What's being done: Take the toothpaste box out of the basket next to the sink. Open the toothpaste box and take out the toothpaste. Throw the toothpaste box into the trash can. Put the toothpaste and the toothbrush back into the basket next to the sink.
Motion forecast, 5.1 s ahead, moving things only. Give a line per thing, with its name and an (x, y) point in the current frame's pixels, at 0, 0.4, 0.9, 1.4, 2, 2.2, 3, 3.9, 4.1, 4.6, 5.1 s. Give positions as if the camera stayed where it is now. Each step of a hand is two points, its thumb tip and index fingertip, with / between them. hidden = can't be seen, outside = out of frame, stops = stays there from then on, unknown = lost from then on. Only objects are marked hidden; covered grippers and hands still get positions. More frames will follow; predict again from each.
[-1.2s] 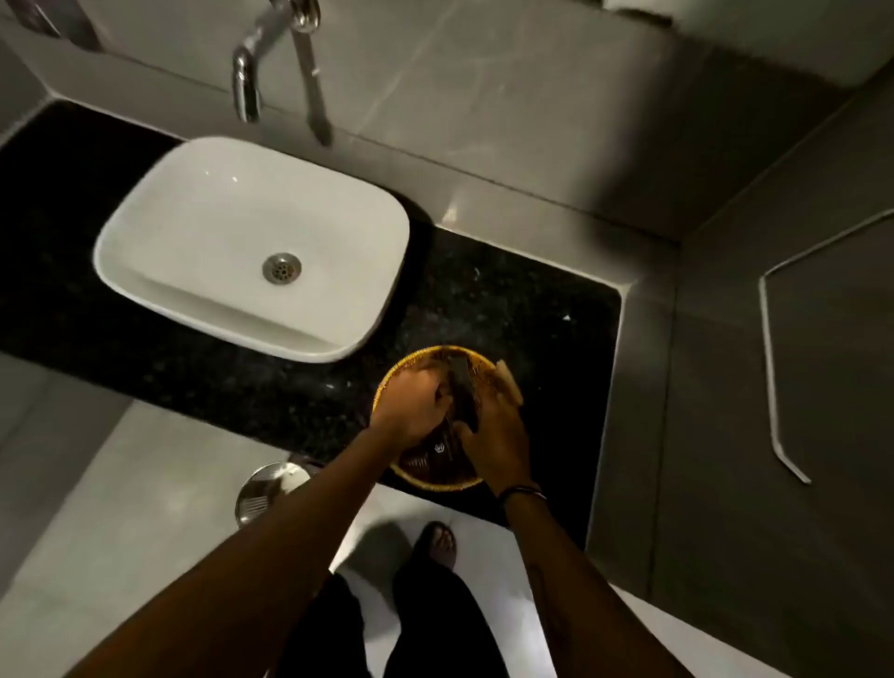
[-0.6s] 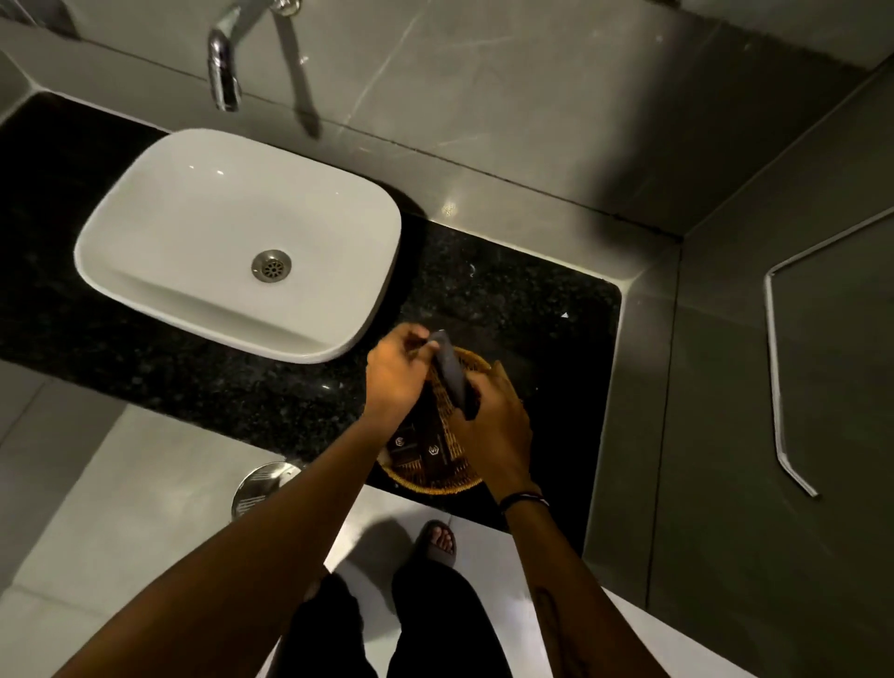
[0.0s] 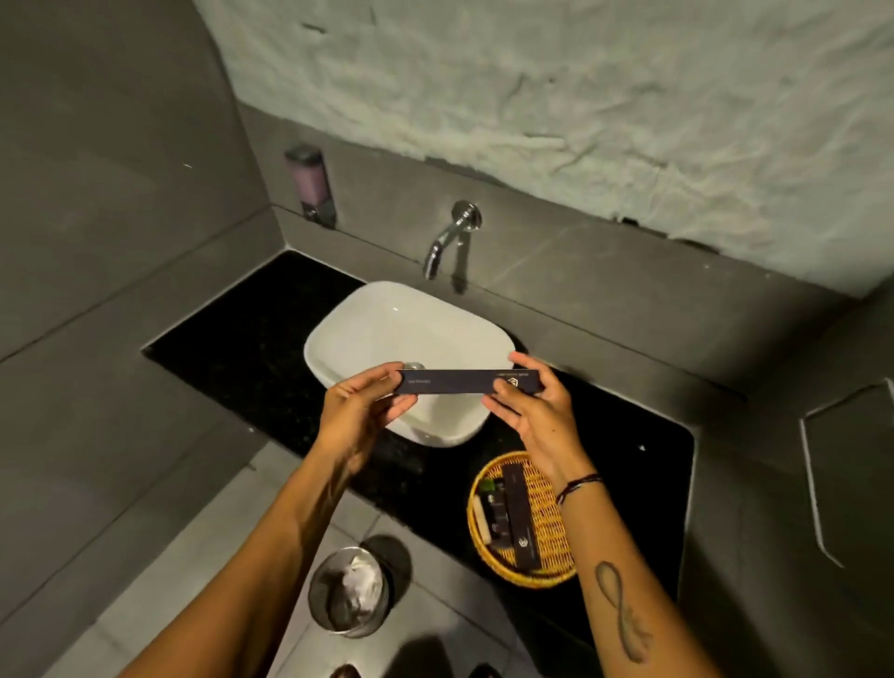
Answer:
long dark cardboard box: (468, 382) (407, 353) (390, 332) (308, 330) (343, 333) (368, 344) (302, 578) (315, 579) (319, 579) hidden hidden
white toothbrush: hidden hidden hidden hidden (302, 397) (282, 398) (235, 624) (292, 582) (339, 506) (531, 467) (538, 492)
small toothpaste tube with red cap: hidden hidden hidden (321, 403) (296, 418) (263, 438) (218, 664) (277, 592) (293, 535) (448, 451) (463, 468)
left hand: (402, 378)/(406, 369) (331, 365)/(341, 354) (322, 361)/(320, 353) (310, 379)/(331, 369) (287, 398)/(292, 402) (253, 418)/(262, 423) (203, 654)/(209, 658) (266, 569)/(275, 583) (275, 520)/(293, 526) (442, 460)/(440, 453) (456, 478)/(452, 471)
right hand: (494, 387)/(505, 360) (447, 342)/(467, 320) (435, 313)/(463, 289) (322, 309)/(329, 238) (388, 313)/(410, 264) (417, 337)/(434, 314) (330, 600)/(331, 584) (306, 578)/(302, 584) (360, 509)/(355, 515) (532, 476)/(529, 470) (540, 496)/(540, 493)

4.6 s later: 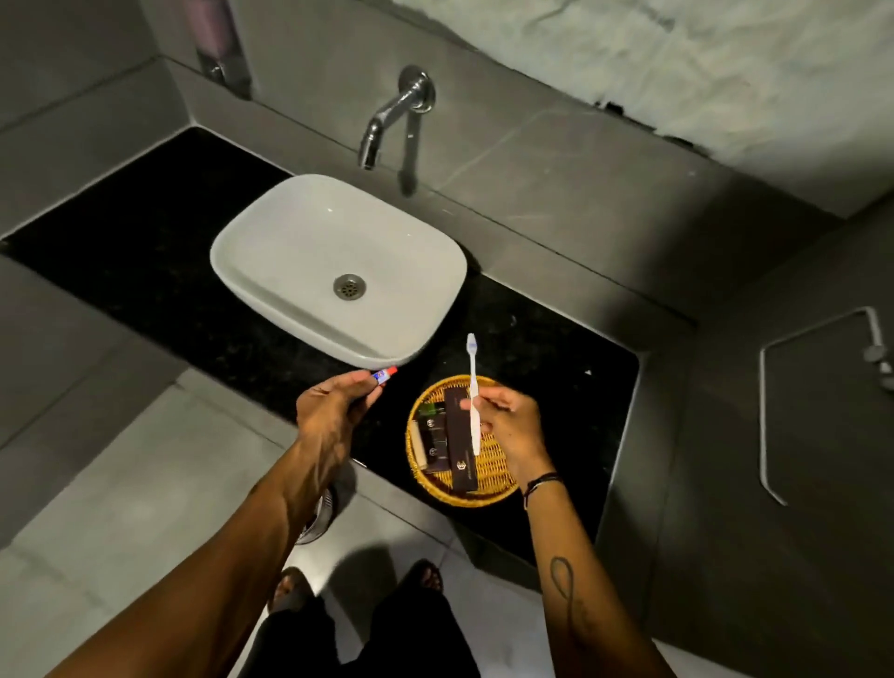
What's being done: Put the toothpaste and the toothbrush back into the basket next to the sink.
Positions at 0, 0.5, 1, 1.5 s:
white toothbrush: (474, 394) (480, 417) (479, 412) (487, 411)
small toothpaste tube with red cap: (380, 376) (398, 394) (404, 402) (461, 403)
left hand: (374, 387)/(371, 378) (391, 405)/(387, 398) (395, 415)/(393, 406) (451, 417)/(460, 406)
right hand: (474, 403)/(471, 397) (482, 421)/(483, 418) (481, 410)/(481, 412) (477, 388)/(473, 376)

